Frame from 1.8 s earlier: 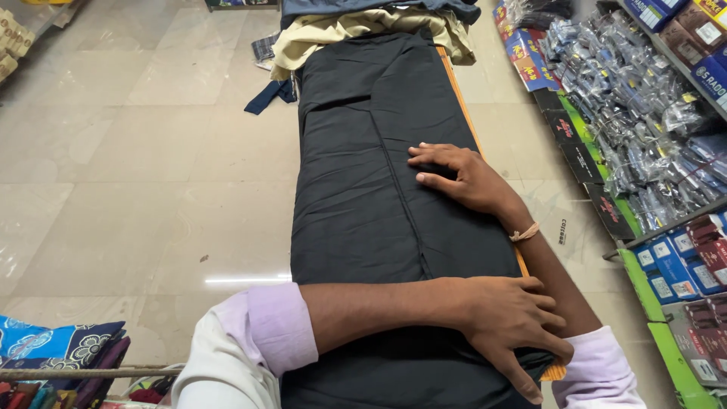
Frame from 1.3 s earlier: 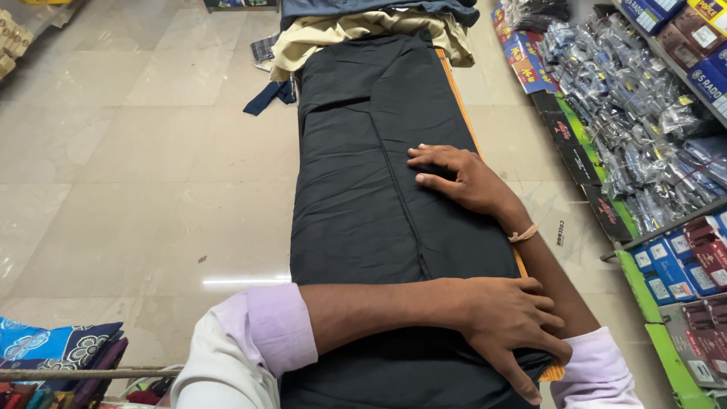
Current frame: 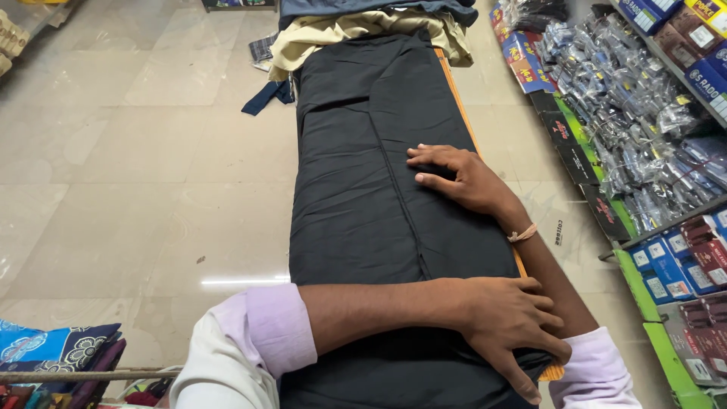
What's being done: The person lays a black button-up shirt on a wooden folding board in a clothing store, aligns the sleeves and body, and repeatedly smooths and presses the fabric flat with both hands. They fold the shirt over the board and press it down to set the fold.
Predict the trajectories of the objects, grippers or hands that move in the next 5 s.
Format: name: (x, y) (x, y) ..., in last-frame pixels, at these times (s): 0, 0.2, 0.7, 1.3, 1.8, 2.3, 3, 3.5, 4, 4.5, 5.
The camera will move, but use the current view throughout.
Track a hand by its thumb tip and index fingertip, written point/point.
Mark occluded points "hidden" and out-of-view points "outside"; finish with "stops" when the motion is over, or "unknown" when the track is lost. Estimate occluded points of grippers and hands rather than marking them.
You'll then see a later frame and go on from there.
right hand: (420, 181)/(411, 164) (420, 181)/(412, 164) (420, 180)/(412, 164) (420, 181)/(412, 164) (420, 181)/(412, 165) (420, 181)/(412, 165) (421, 180)/(413, 165) (420, 181)/(412, 165) (418, 222)/(407, 181) (418, 212)/(409, 176) (397, 176)/(400, 133)

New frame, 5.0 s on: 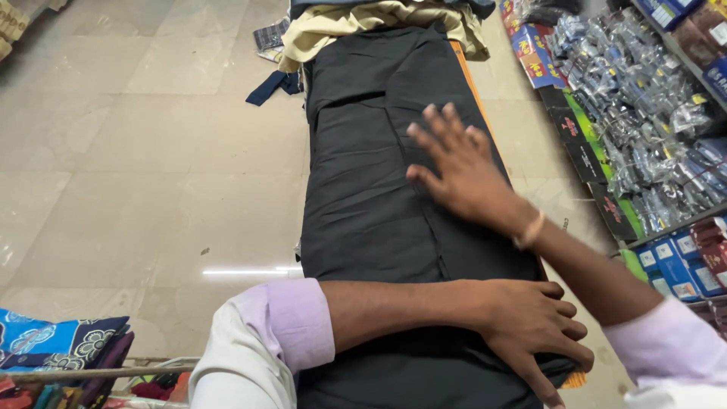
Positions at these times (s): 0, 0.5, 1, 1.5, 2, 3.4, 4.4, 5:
left hand: (548, 408)/(578, 366) (545, 404)/(576, 361) (550, 398)/(589, 357) (544, 378)/(567, 356) (545, 359)/(564, 351) (549, 366)/(566, 359) (559, 373)/(571, 363) (559, 373)/(572, 366)
right hand: (413, 171)/(417, 126) (406, 167)/(403, 129) (402, 115)/(407, 83) (398, 92)/(416, 51) (397, 84)/(420, 44) (401, 71)/(431, 37) (433, 62)/(437, 52) (428, 58)/(434, 52)

